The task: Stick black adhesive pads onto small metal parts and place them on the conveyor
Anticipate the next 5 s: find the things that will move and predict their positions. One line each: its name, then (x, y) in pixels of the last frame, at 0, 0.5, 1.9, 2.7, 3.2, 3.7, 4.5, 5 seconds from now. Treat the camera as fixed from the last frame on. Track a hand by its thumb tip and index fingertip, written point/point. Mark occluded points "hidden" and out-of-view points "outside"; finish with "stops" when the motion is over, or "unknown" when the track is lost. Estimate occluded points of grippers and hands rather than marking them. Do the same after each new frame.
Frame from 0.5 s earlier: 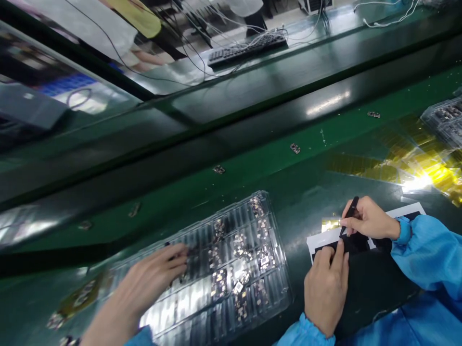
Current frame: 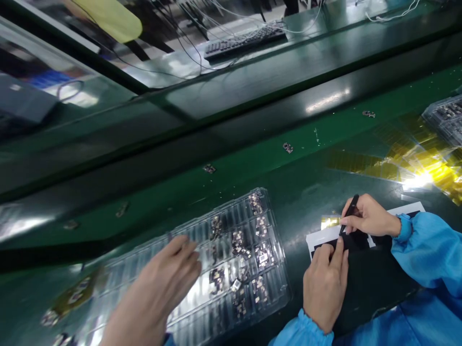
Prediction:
black tweezers: (349, 213) (351, 207) (354, 196) (349, 199) (349, 199) (364, 191) (365, 192) (356, 212)
small metal part: (287, 147) (287, 147) (340, 211) (345, 220) (349, 220) (343, 219) (268, 175) (227, 152)
left hand: (343, 255)/(344, 237) (339, 263)/(337, 243) (327, 222)/(323, 219) (337, 227)/(340, 225) (337, 224)/(339, 225) (334, 226)/(338, 228) unknown
right hand: (336, 226)/(344, 222) (339, 215)/(345, 215) (347, 194)/(348, 199) (336, 203)/(341, 204) (335, 204)/(340, 206) (352, 196)/(349, 198) (354, 198)/(350, 204) (344, 223)/(349, 221)

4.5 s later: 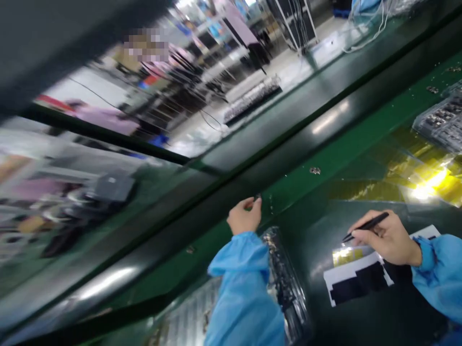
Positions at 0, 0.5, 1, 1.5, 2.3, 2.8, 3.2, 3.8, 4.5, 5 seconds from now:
black tweezers: (366, 227) (366, 244) (366, 246) (366, 246) (367, 233) (374, 222) (372, 226) (366, 235) (365, 236) (372, 233)
small metal part: (276, 235) (243, 219) stops
small metal part: (315, 171) (315, 171) (315, 171) (315, 171) (288, 184) (278, 189) (344, 257) (353, 261) (353, 258) (350, 258)
right hand: (355, 236)/(354, 240) (354, 260)/(362, 253) (358, 258)/(362, 255) (356, 259)/(361, 257) (356, 241)/(361, 242) (364, 227)/(367, 229) (362, 231)/(365, 233) (352, 248)/(360, 246) (351, 250)/(360, 248) (361, 240)/(359, 243)

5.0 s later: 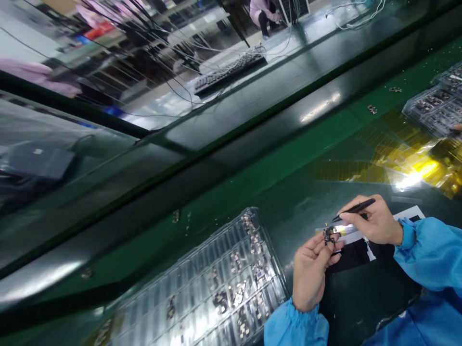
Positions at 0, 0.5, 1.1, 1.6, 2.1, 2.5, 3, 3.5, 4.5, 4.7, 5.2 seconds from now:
black tweezers: (354, 210) (345, 215) (349, 206) (353, 223) (352, 225) (351, 225) (353, 224) (359, 201) (392, 173) (366, 195) (355, 204)
small metal part: (330, 235) (245, 167) (225, 175) stops
small metal part: (373, 110) (373, 110) (373, 110) (373, 110) (373, 110) (373, 110) (373, 110) (373, 110) (351, 164) (342, 219) (342, 229)
left hand: (337, 243)/(333, 234) (248, 164)/(248, 164) (282, 263)/(281, 251) (348, 267)/(346, 247) (348, 268)/(344, 248) (349, 268)/(345, 248) (349, 267)/(345, 247) (316, 218)/(315, 211) (324, 183)/(320, 185) (343, 229)/(336, 221) (347, 230)/(343, 223)
right hand: (342, 216)/(340, 220) (335, 217)/(333, 223) (340, 214)/(342, 218) (340, 235)/(348, 230) (340, 236)/(346, 233) (340, 238)/(346, 233) (339, 237)/(347, 232) (349, 204)/(353, 208) (380, 174)/(375, 182) (355, 201)/(356, 203) (342, 210)/(349, 208)

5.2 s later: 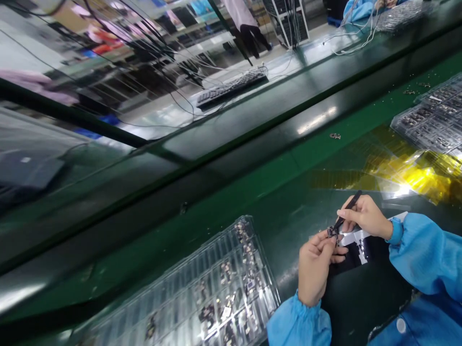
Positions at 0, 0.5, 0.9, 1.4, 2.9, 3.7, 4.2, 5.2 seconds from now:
black tweezers: (346, 210) (347, 209) (347, 209) (352, 209) (346, 228) (347, 223) stops
small metal part: (332, 233) (334, 232) (335, 235) (311, 221) (195, 204) stops
left hand: (339, 237)/(336, 231) (340, 237)/(339, 233) (337, 234)/(338, 236) (311, 224)/(313, 226) (340, 272)/(340, 254) (337, 273)/(337, 254) (335, 247)/(340, 244) (338, 254)/(337, 249)
right hand: (334, 216)/(342, 215) (334, 215)/(341, 217) (334, 216)/(341, 218) (341, 212)/(338, 215) (333, 239)/(342, 234) (335, 233)/(342, 230) (337, 229)/(343, 228) (338, 228)/(343, 228)

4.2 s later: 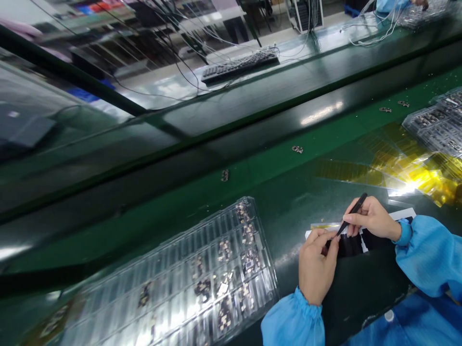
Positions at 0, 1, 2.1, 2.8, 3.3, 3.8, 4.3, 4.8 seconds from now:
black tweezers: (352, 214) (353, 213) (366, 189) (351, 202) (347, 202) (347, 203) (348, 205) (384, 227)
small metal part: (297, 149) (297, 149) (279, 158) (337, 218) (332, 219) (335, 220) (334, 223) (275, 185)
left hand: (336, 238)/(341, 235) (339, 244)/(337, 240) (269, 160)/(271, 165) (334, 223)/(330, 219) (334, 223)/(332, 219) (335, 223)/(334, 220) (333, 222)/(334, 223) (278, 188)/(278, 189)
right hand: (343, 219)/(347, 219) (344, 218)/(347, 219) (358, 186)/(354, 196) (339, 202)/(343, 207) (336, 202)/(340, 207) (336, 202)/(340, 207) (336, 207)/(339, 211) (373, 234)/(370, 235)

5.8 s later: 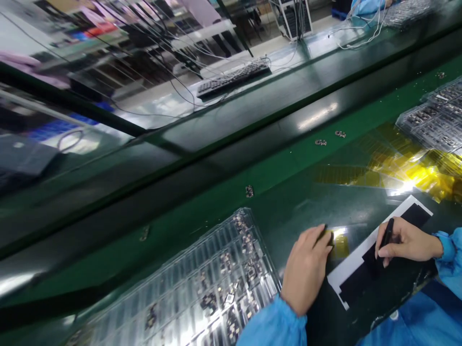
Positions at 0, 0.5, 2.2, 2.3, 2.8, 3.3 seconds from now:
black tweezers: (386, 239) (433, 174) (411, 171) (429, 165) (461, 113) outside
small yellow film strip: (338, 241) (347, 210) hidden hidden hidden hidden
yellow film strip: hidden (372, 178) (372, 178) (372, 178) (390, 170) (411, 207)
left hand: (329, 252)/(335, 235) (336, 209)/(331, 213) unknown
right hand: (380, 258)/(380, 254) (423, 179)/(414, 172) (403, 171)/(392, 168) (410, 161)/(401, 156) (427, 119)/(419, 107) (455, 193)/(444, 182)

